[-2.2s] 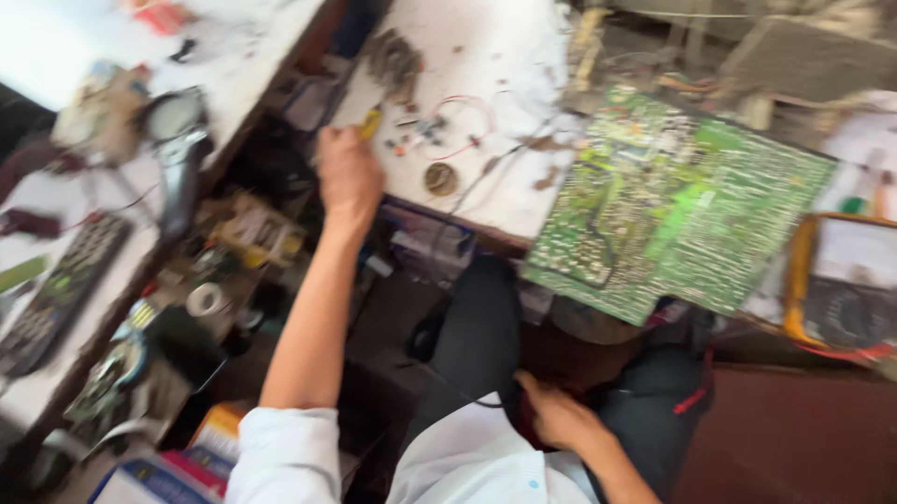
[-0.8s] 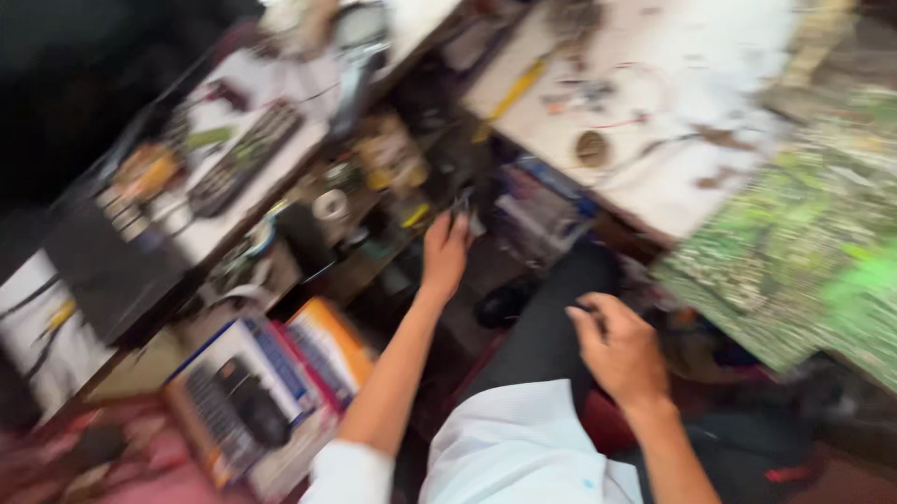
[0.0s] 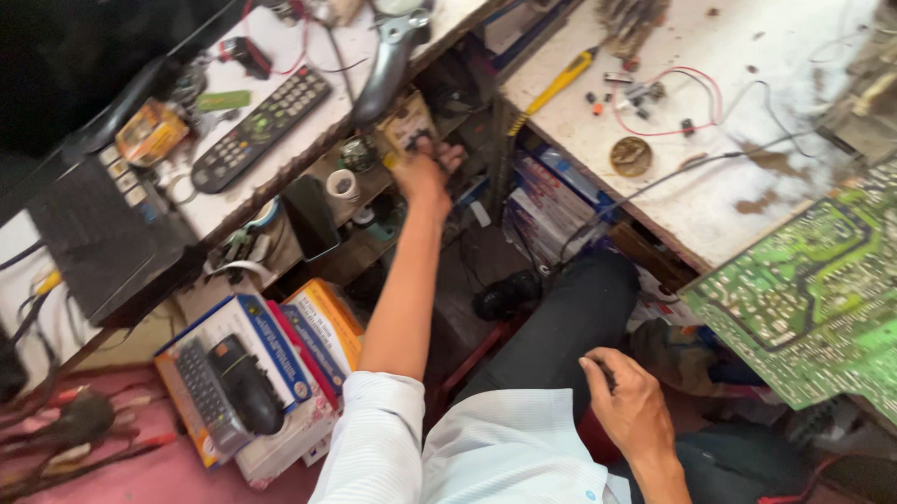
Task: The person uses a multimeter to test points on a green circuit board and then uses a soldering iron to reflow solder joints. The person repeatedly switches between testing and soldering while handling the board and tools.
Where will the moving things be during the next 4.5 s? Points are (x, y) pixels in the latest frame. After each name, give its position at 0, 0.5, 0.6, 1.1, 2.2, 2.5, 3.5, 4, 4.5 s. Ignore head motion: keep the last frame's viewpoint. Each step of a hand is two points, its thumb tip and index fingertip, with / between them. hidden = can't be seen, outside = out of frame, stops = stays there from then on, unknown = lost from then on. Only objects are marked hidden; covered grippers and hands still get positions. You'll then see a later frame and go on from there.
red multimeter probe: outside outside outside (783, 457) (768, 414) (767, 411) (768, 410) (792, 483) outside
black multimeter probe: hidden hidden hidden hidden hidden (686, 359) (700, 361) (671, 381) (646, 398)
black power plug: (419, 144) (476, 139) stops
left hand: (421, 138)/(426, 140) (420, 167)/(406, 167) (451, 207)/(435, 208) (605, 320)/(598, 316) (636, 357)/(645, 352) (692, 337)/(707, 342) (712, 336)/(722, 349) (706, 346)/(715, 356) (661, 392)/(664, 395)
right hand: (586, 362)/(592, 355) (665, 428)/(668, 426) (727, 459)/(733, 466) (742, 455)/(755, 469) (726, 375)/(750, 384) (736, 383)/(756, 383) (732, 377)/(759, 380) (753, 451)/(768, 452) (742, 492)/(746, 481)

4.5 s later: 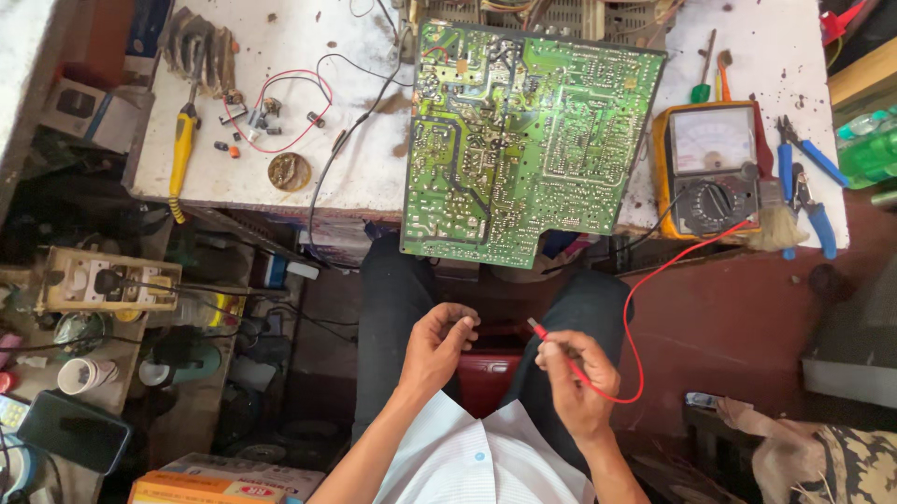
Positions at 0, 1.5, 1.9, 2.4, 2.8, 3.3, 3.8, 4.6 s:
red multimeter probe: (561, 354) (579, 432) (709, 299) (605, 201) (576, 188) (502, 158) (489, 156) (499, 168)
black multimeter probe: (465, 333) (288, 198) (384, 137) (414, 113) (413, 111) stops
left hand: (470, 320)/(476, 319) (319, 211)/(292, 170) (408, 126)/(402, 107) (434, 111)/(435, 90) (432, 107)/(437, 88) stops
right hand: (554, 345)/(552, 334) (583, 438)/(560, 421) (716, 313)/(705, 297) (596, 201)/(600, 184) (570, 188)/(571, 171) (499, 164)/(507, 155) (486, 159)/(494, 148) (499, 174)/(506, 166)

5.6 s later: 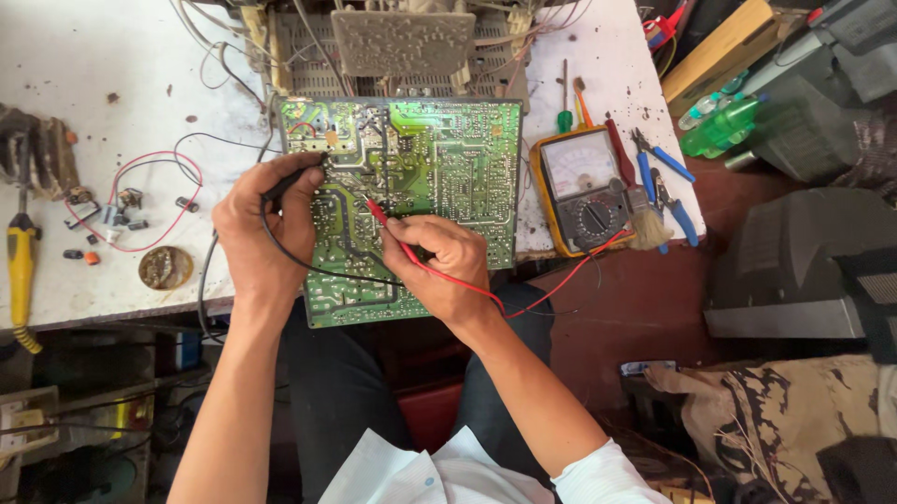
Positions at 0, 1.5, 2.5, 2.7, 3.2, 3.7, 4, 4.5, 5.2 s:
red multimeter probe: (395, 232) (411, 236) (405, 246) (398, 241) (394, 232) (388, 268) (388, 274) (389, 276) (424, 256)
black multimeter probe: (292, 179) (287, 181) (286, 181) (285, 181) (286, 180) (284, 187) (282, 194) (290, 184) (299, 366)
left hand: (309, 170)/(310, 156) (305, 172)/(307, 158) (304, 173)/(306, 158) (304, 173)/(306, 158) (307, 172)/(307, 157) (299, 178)/(300, 165) (299, 179)/(300, 168) (307, 175)/(311, 164) (310, 347)/(296, 336)
right hand: (385, 235)/(392, 227) (403, 236)/(409, 227) (398, 245)/(403, 238) (392, 242)/(396, 234) (385, 232)/(389, 221) (372, 266)/(374, 256) (366, 273)/(365, 262) (365, 275)/(368, 266) (399, 247)/(403, 232)

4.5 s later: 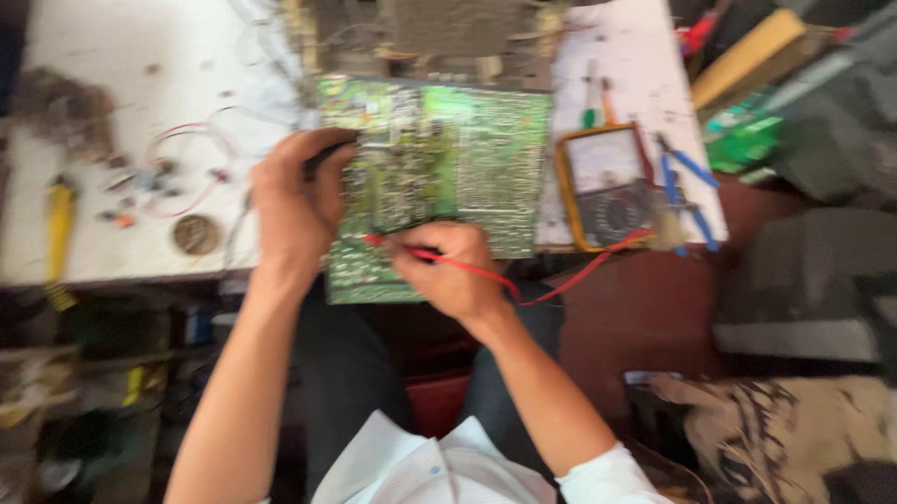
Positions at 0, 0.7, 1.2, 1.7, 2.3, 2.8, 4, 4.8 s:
red multimeter probe: (413, 252) (453, 233) (464, 250) (472, 261) (473, 260) (479, 251) (483, 248) (427, 221)
black multimeter probe: (327, 151) (322, 333) (325, 341) (327, 343) (325, 328) (305, 211) (332, 148) (325, 148)
left hand: (344, 144)/(348, 133) (333, 315)/(322, 303) (337, 330)/(323, 315) (339, 330)/(326, 316) (335, 313)/(323, 297) (321, 203)/(312, 181) (347, 141)/(346, 123) (341, 142)/(344, 125)
right hand: (390, 249)/(394, 241) (429, 222)/(434, 207) (445, 240)/(447, 228) (457, 252)/(458, 239) (455, 251)/(465, 242) (464, 242)/(471, 234) (463, 236)/(473, 225) (418, 219)/(427, 215)

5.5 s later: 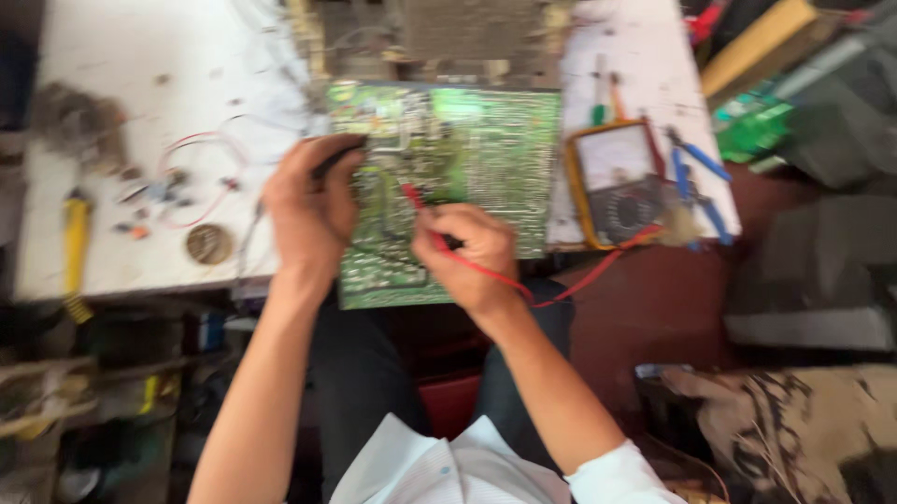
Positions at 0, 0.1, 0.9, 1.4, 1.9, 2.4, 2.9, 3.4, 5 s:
red multimeter probe: (428, 221) (425, 218) (417, 225) (413, 223) (440, 240) (507, 347) (572, 352) hidden hidden
black multimeter probe: (336, 157) (333, 154) (328, 162) (321, 160) (335, 192) (465, 344) hidden hidden hidden
black power plug: outside outside outside outside outside outside outside outside (52, 406)
left hand: (349, 150)/(353, 138) (346, 150)/(352, 138) (339, 156)/(346, 145) (330, 156)/(337, 143) (347, 187)/(343, 170) (456, 363)/(453, 342) (385, 394)/(371, 387) (115, 388)/(116, 387) (55, 391)/(56, 387)
right hand: (419, 224)/(428, 220) (417, 223)/(426, 220) (410, 232)/(416, 227) (406, 231)/(410, 225) (430, 239)/(431, 225) (476, 365)/(473, 340) (548, 371)/(542, 355) (606, 343)/(619, 322) (552, 352)/(555, 327)

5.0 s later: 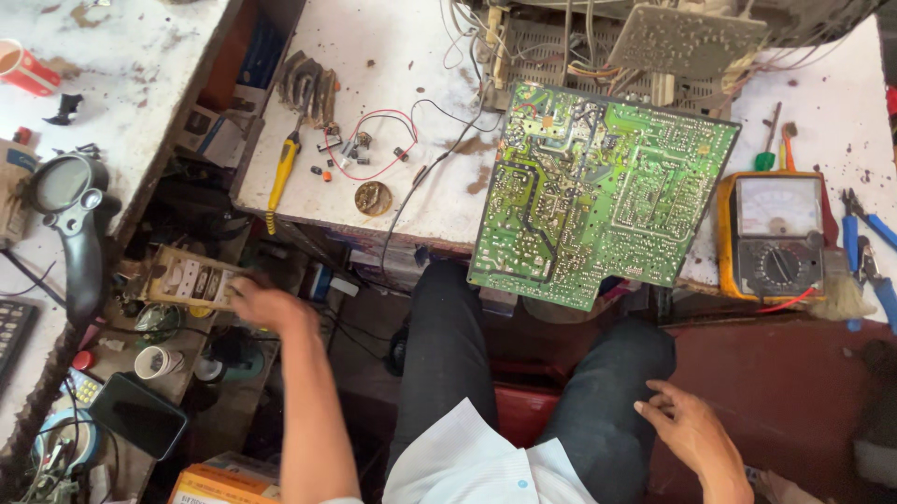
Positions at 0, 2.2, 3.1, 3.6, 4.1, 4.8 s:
test bulb in white carton with wires: hidden hidden (365, 368) (411, 309) (441, 167) (443, 169)
left hand: (232, 281)/(232, 279) outside (367, 386)/(370, 349) (431, 323)/(380, 281) (452, 206)/(420, 174) (501, 284)/(499, 277)
right hand: (641, 408)/(650, 386) (470, 445)/(433, 421) (646, 358)/(635, 358) (612, 342)/(587, 332) (526, 304)/(512, 292) (507, 314)/(511, 289)

